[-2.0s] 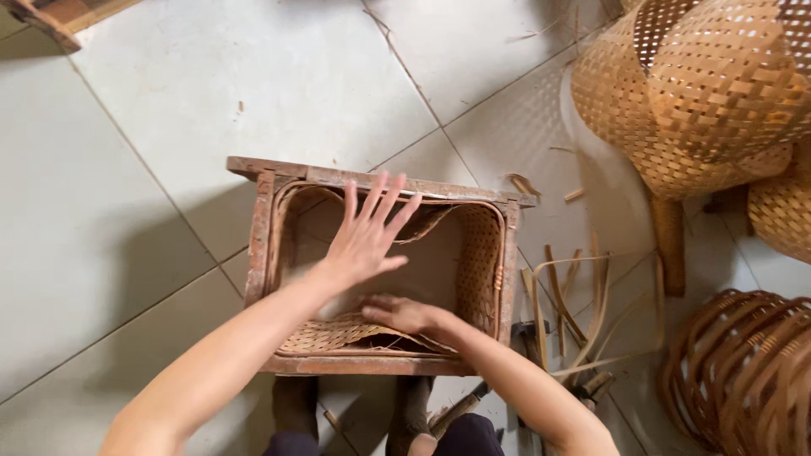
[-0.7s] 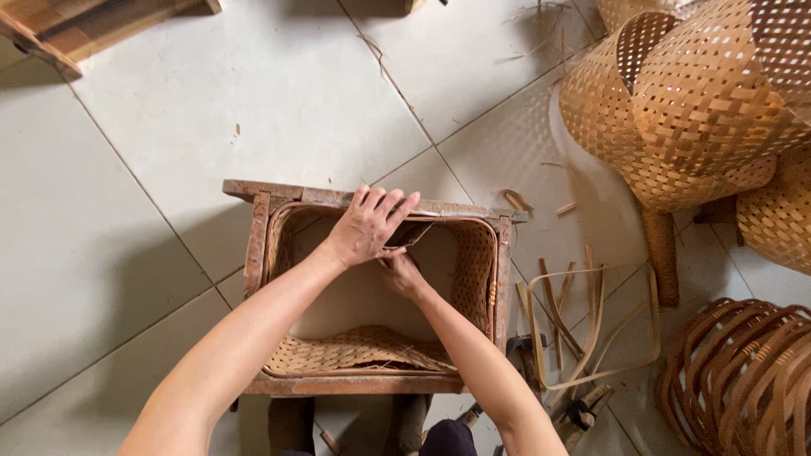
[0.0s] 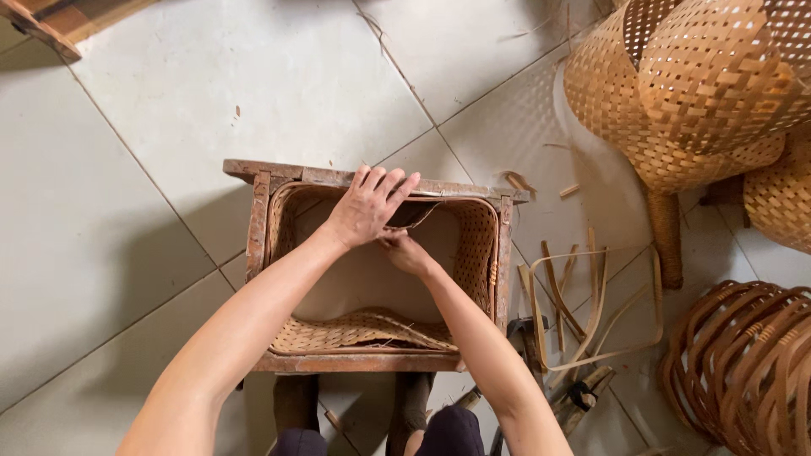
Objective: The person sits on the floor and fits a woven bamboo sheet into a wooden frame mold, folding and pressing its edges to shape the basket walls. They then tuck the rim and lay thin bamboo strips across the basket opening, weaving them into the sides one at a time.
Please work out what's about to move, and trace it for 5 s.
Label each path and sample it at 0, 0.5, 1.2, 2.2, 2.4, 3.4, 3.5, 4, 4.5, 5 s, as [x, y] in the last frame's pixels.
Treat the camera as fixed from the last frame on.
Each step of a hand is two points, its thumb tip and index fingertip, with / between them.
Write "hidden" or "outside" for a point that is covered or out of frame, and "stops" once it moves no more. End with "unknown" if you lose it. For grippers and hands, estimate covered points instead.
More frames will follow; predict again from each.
woven bamboo band: [383, 270] [381, 272] [383, 268] [384, 295] [382, 294] [388, 286] [388, 282] [395, 267] [724, 226] outside
left hand: [400, 229]/[417, 172] [379, 333]/[391, 326] [382, 334]/[386, 308] [375, 323]/[370, 321] [374, 328]/[370, 328] [366, 349]/[370, 342] [365, 343]/[373, 335] [391, 334]/[397, 320] [352, 336]/[316, 284] [378, 334]/[391, 319]
right hand: [356, 231]/[338, 224] [439, 356]/[448, 312] [456, 378]/[456, 337] [471, 262]/[473, 256] [460, 251]/[462, 244] [476, 231]/[477, 225] [484, 235]/[484, 228] [470, 198]/[452, 167] outside outside

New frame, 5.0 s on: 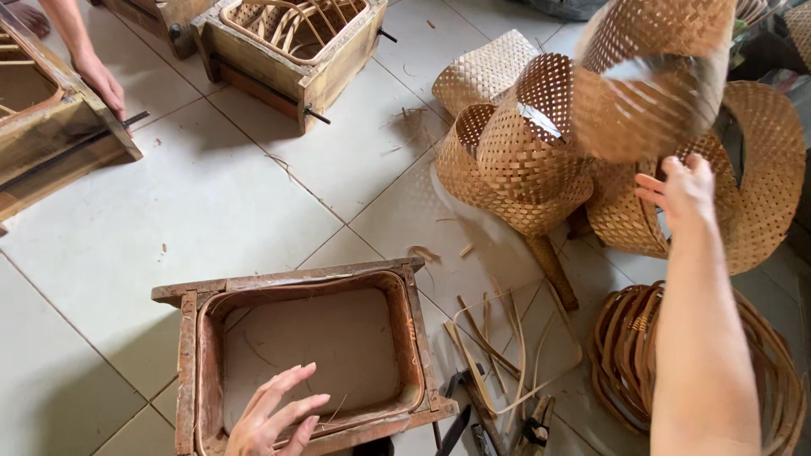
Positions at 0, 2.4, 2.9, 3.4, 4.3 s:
woven bamboo band: [653, 76] hidden hidden hidden [540, 109]

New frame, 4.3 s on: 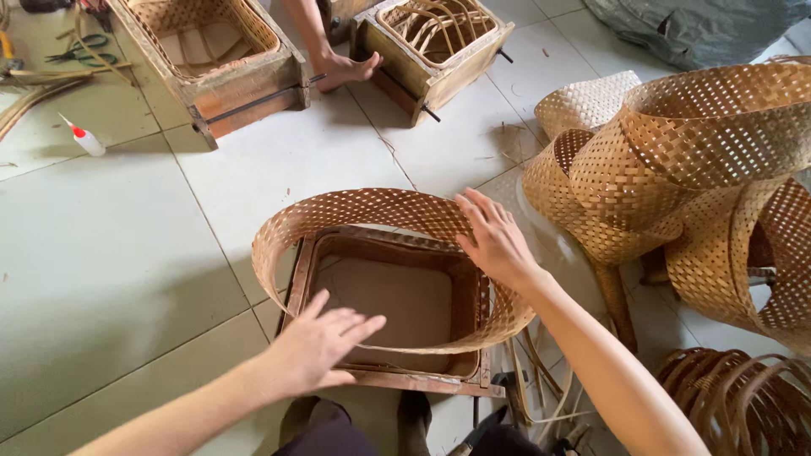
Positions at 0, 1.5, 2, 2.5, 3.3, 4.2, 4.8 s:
woven bamboo band: [393, 263] [385, 287] [338, 248] [402, 294] [393, 305] [391, 300] [388, 307]
left hand: [340, 376]/[377, 314] [371, 266]/[374, 251] [146, 200]/[169, 189] [292, 286]/[290, 255] [325, 286]/[306, 284] [367, 304]/[372, 295] [386, 304]/[384, 304]
right hand: [459, 237]/[458, 197] [408, 283]/[399, 267] [396, 272]/[386, 262] [418, 314]/[413, 292] [388, 308]/[386, 307] [422, 304]/[425, 272] [462, 327]/[465, 308]

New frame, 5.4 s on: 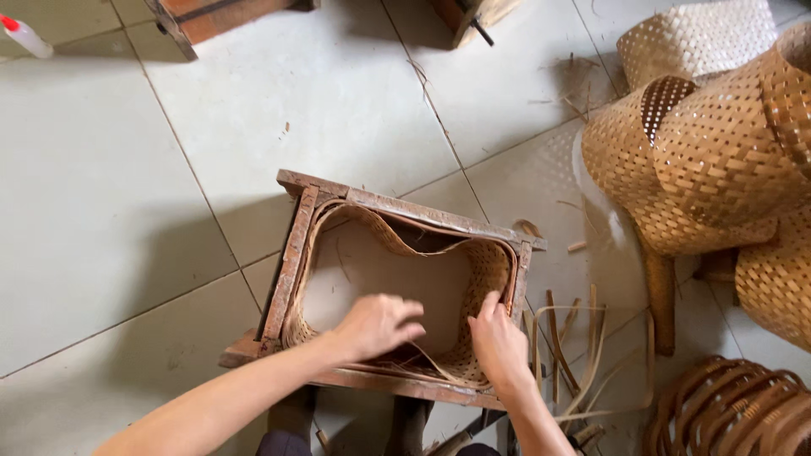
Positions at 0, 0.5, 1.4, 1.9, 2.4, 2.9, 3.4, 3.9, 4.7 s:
left hand: [417, 325]/[416, 306] [333, 218]/[335, 179] [367, 268]/[373, 225] [383, 412]/[408, 354] [383, 409]/[412, 370] [423, 329]/[424, 277] [432, 252]/[434, 211] [434, 243]/[429, 217] [425, 232]/[431, 218]
right hand: [476, 315]/[494, 287] [413, 255]/[406, 242] [461, 248]/[473, 218] [499, 260]/[513, 222] [501, 260]/[509, 222] [440, 239]/[443, 233] [443, 235]/[443, 226] [444, 235]/[443, 227] [372, 236]/[366, 227]

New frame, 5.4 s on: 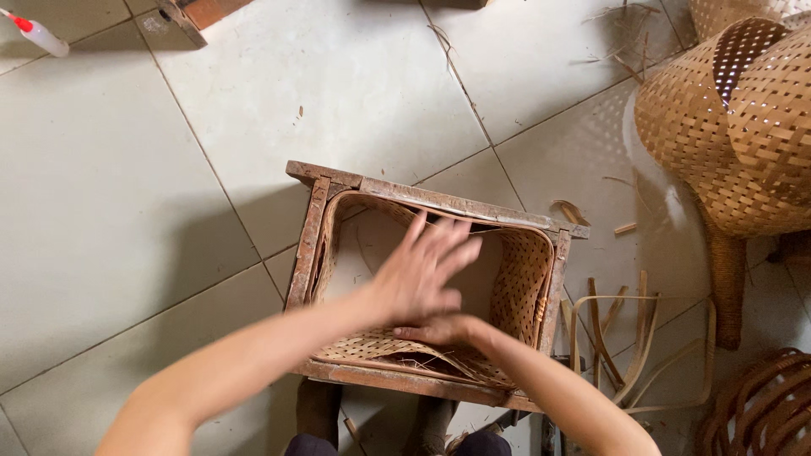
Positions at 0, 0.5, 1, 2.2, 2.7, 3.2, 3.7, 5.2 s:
woven bamboo band: [431, 289] [423, 289] [425, 289] [418, 295] [419, 291] [420, 294] [417, 301] [430, 282]
thin rectangular bamboo hoop: [641, 353] [641, 353] [641, 353] [641, 353] [641, 353] [641, 353] [641, 353] [656, 245]
left hand: [463, 308]/[472, 250] [396, 401]/[415, 364] [403, 371]/[409, 350] [402, 392]/[403, 377] [400, 404]/[421, 372] [454, 247]/[458, 196] [447, 227]/[450, 203] [502, 348]/[537, 313]
right hand: [387, 323]/[374, 311] [393, 345]/[375, 335] [423, 363]/[423, 348] [418, 389]/[422, 378] [425, 358]/[410, 342] [409, 251]/[405, 248] [410, 233]/[406, 230] [771, 444]/[751, 417]

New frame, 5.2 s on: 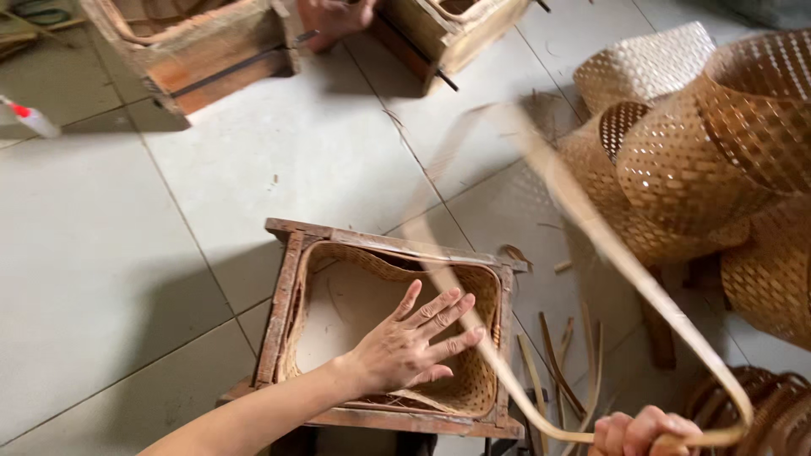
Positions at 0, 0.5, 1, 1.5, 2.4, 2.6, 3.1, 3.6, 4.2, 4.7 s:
thin rectangular bamboo hoop: [570, 279] [419, 325] [399, 333] [396, 326] [391, 324] stops
left hand: [453, 374]/[476, 337] [420, 389]/[432, 387] [411, 401]/[421, 397] [405, 392]/[407, 386] [373, 284]/[382, 277] [377, 290]/[381, 292] [385, 270]/[382, 280] [313, 369]/[316, 359] [314, 365]/[312, 362] [357, 374]/[366, 376]
right hand: [679, 437]/[661, 416] [482, 270]/[479, 261] [451, 269]/[455, 262] [485, 285]/[492, 287] [484, 351]/[482, 325] [474, 342]/[477, 320] [429, 351]/[421, 333] [380, 378]/[366, 362] [371, 345]/[374, 337] [381, 393]/[376, 391]

